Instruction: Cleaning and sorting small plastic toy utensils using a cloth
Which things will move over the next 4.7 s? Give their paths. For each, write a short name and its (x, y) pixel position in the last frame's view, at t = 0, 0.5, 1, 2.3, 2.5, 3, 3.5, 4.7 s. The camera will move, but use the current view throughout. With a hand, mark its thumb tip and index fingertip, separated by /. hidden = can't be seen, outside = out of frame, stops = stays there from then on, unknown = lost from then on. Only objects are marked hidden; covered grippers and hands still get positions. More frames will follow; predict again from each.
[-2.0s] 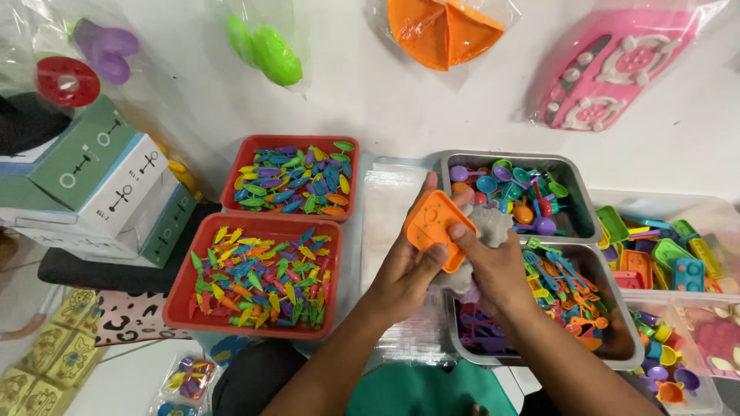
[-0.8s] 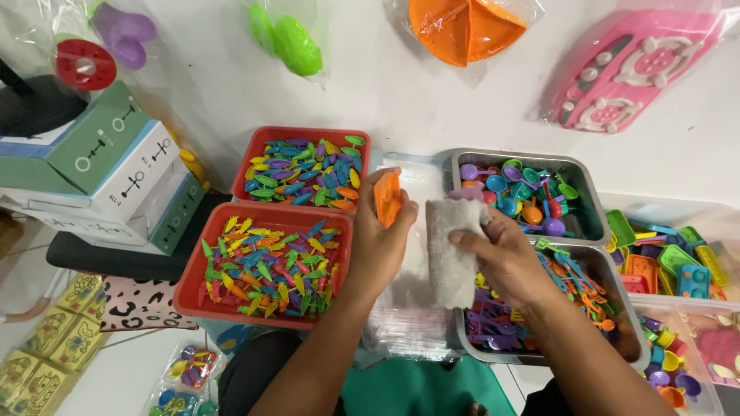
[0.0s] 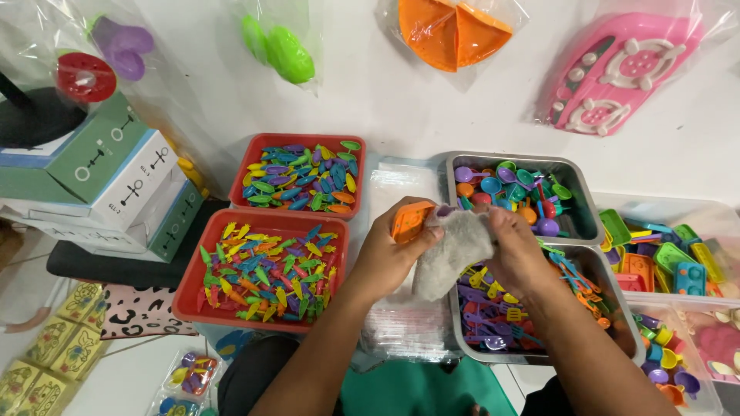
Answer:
orange toy stove: (410, 221) (411, 226) (408, 223) (415, 230) (432, 211) (426, 232) (430, 206) (410, 218)
grey and purple cloth: (453, 248) (445, 237) (429, 243) (438, 254) (449, 251) (461, 254) (446, 266) (431, 250)
left hand: (440, 231)/(439, 210) (383, 193)/(427, 185) (382, 193)/(424, 186) (389, 197)/(422, 178) (431, 215)/(442, 187) (401, 204)/(439, 181) (415, 212)/(433, 178) (385, 192)/(428, 184)
right hand: (493, 209)/(465, 224) (441, 244)/(435, 226) (440, 246)/(418, 231) (435, 248)/(427, 228) (441, 241)/(436, 220) (464, 235)/(458, 214) (440, 234)/(433, 234) (437, 261)/(420, 234)

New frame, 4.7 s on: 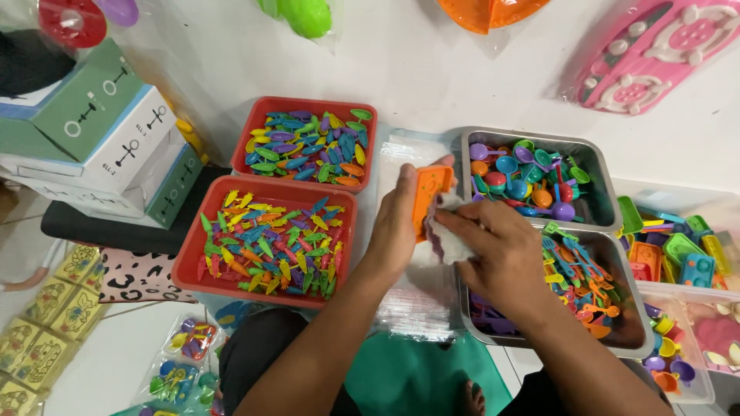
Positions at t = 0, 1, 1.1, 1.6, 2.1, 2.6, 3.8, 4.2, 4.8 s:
orange toy stove: (429, 199) (418, 194) (422, 196) (427, 203) (436, 207) (441, 202) (452, 243) (439, 246) (438, 218)
grey and purple cloth: (447, 233) (449, 245) (438, 264) (450, 245) (460, 238) (453, 249) (473, 229) (465, 235) (490, 226)
left hand: (405, 168)/(450, 162) (379, 183)/(417, 147) (385, 186)/(423, 146) (397, 200)/(438, 145) (406, 198)/(452, 154) (409, 189)/(460, 163) (442, 192)/(485, 178) (432, 193)/(462, 164) (416, 175)/(458, 178)
right hand: (452, 245)/(437, 216) (449, 247)/(431, 225) (430, 264)/(411, 244) (448, 241)/(434, 220) (456, 243)/(445, 222) (459, 250)/(435, 229) (474, 228)/(460, 203) (461, 234)/(450, 212) (495, 217)/(483, 197)

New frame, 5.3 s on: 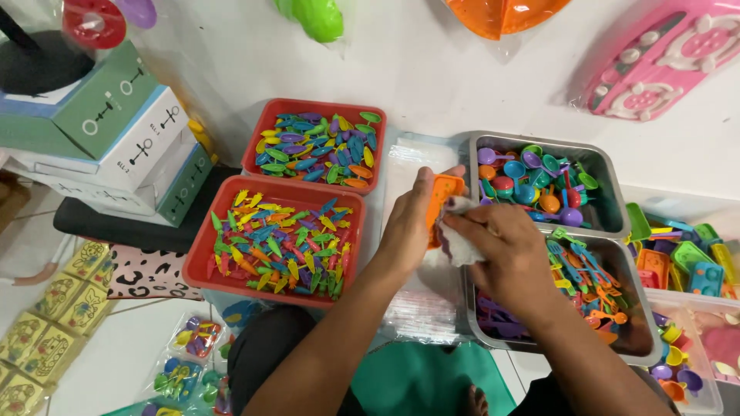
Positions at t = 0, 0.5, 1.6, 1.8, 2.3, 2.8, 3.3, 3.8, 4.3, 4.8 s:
orange toy stove: (441, 206) (444, 212) (461, 198) (451, 201) (416, 191) (422, 193) (430, 196) (448, 218) (458, 204) (464, 211)
grey and purple cloth: (458, 236) (471, 237) (467, 244) (455, 253) (482, 245) (452, 261) (459, 232) (494, 217) (481, 256) (529, 181)
left hand: (423, 171)/(463, 170) (425, 172)/(471, 167) (441, 184)/(481, 182) (425, 176)/(464, 164) (387, 163)/(421, 141) (383, 175)/(427, 137) (396, 165)/(435, 144) (432, 180)/(469, 178) (449, 182)/(461, 160) (466, 195)/(475, 162)
right hand: (462, 242)/(447, 220) (483, 236)/(460, 214) (469, 239)/(451, 220) (455, 246)/(439, 232) (498, 218)/(489, 208) (449, 248)/(440, 241) (479, 245)/(453, 216) (509, 212)/(493, 191) (466, 224)/(476, 220) (546, 181)/(538, 171)

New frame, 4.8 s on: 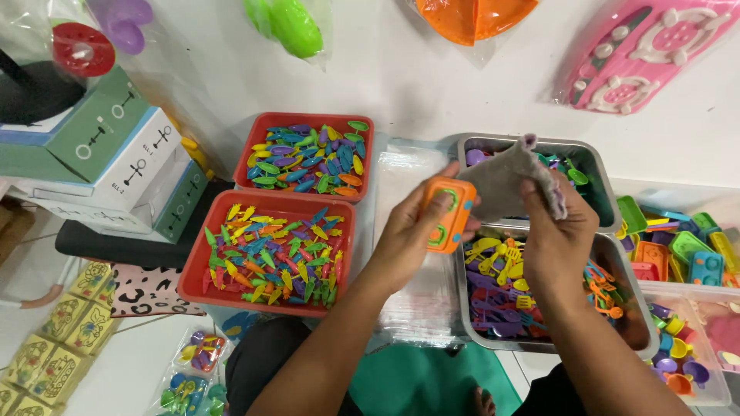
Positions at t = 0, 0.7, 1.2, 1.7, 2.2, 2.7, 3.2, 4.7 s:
orange toy stove: (447, 214) (428, 209) (393, 189) (451, 237) (378, 192) (441, 242) (413, 195) (399, 214)
grey and purple cloth: (511, 181) (454, 209) (418, 217) (457, 206) (414, 242) (451, 212) (432, 236) (487, 243)
left hand: (448, 198)/(457, 165) (404, 174)/(443, 167) (352, 175)/(389, 157) (429, 190)/(460, 177) (329, 167)/(371, 144) (418, 185)/(453, 166) (386, 172)/(412, 154) (494, 229)/(482, 213)
right hand: (527, 180)/(519, 171) (465, 228)/(447, 199) (421, 278)/(398, 247) (463, 220)/(453, 185) (421, 266)/(408, 234) (445, 224)/(444, 188) (420, 252)/(408, 226) (512, 234)/(516, 179)

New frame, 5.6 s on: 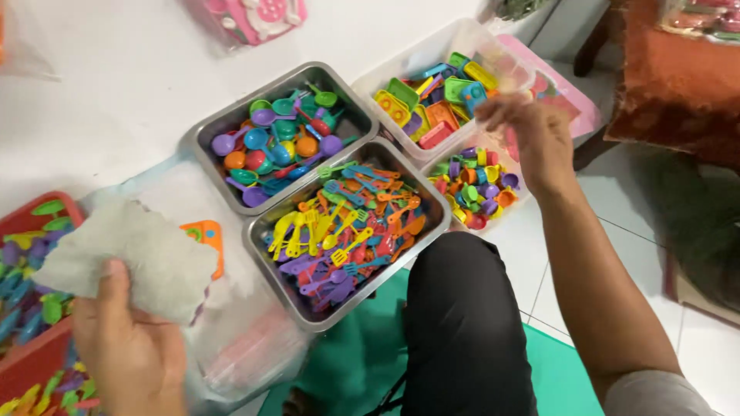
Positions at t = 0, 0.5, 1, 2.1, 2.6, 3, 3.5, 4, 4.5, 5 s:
grey and purple cloth: (133, 259) hidden hidden (148, 274) (104, 281) (62, 288) outside (35, 329) (96, 300) (116, 284)
yellow toy cup: hidden hidden hidden outside hidden hidden hidden outside (136, 243) (147, 234)
right hand: (512, 106)/(492, 136) (467, 205)/(469, 185) (449, 195)/(455, 191) (98, 291)/(103, 277) outside (391, 367)/(397, 362) (383, 405)/(387, 389) outside (125, 294)/(67, 239) (126, 266)/(93, 222)

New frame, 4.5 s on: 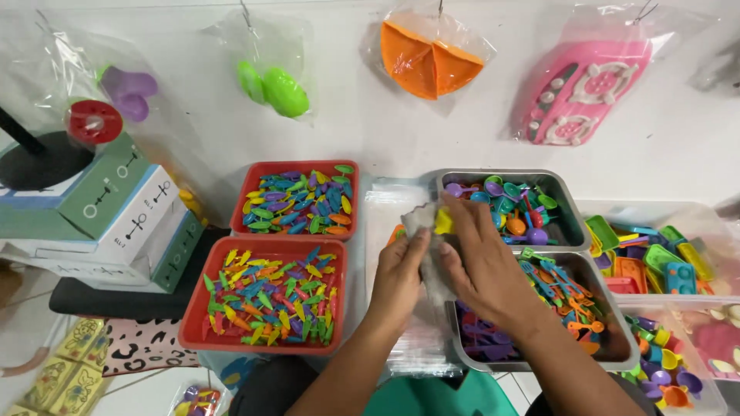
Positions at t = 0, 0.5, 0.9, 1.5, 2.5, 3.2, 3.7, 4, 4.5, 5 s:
grey and purple cloth: (425, 237) (425, 235) (452, 232) (416, 233) (430, 250) (419, 249) (421, 246) (425, 244) (432, 249) (436, 245)
yellow toy cup: (443, 221) (447, 220) (468, 226) (442, 242) (446, 229) (458, 228) (438, 234) (449, 223) (447, 225) (447, 229)
left hand: (426, 226)/(442, 237) (407, 226)/(428, 216) (448, 244)/(458, 225) (401, 224)/(418, 227) (414, 228)/(436, 227) (402, 231)/(418, 233) (411, 233)/(428, 247) (412, 230)/(433, 235) (421, 239)/(436, 257) (435, 247)/(434, 222)
right hand: (446, 243)/(437, 200) (445, 229)/(454, 199) (476, 216)/(459, 231) (442, 249)/(441, 219) (441, 240)/(452, 212) (446, 231)/(458, 212) (429, 244)/(421, 231) (438, 238)/(449, 204) (440, 239)/(448, 207) (443, 246)/(446, 211)

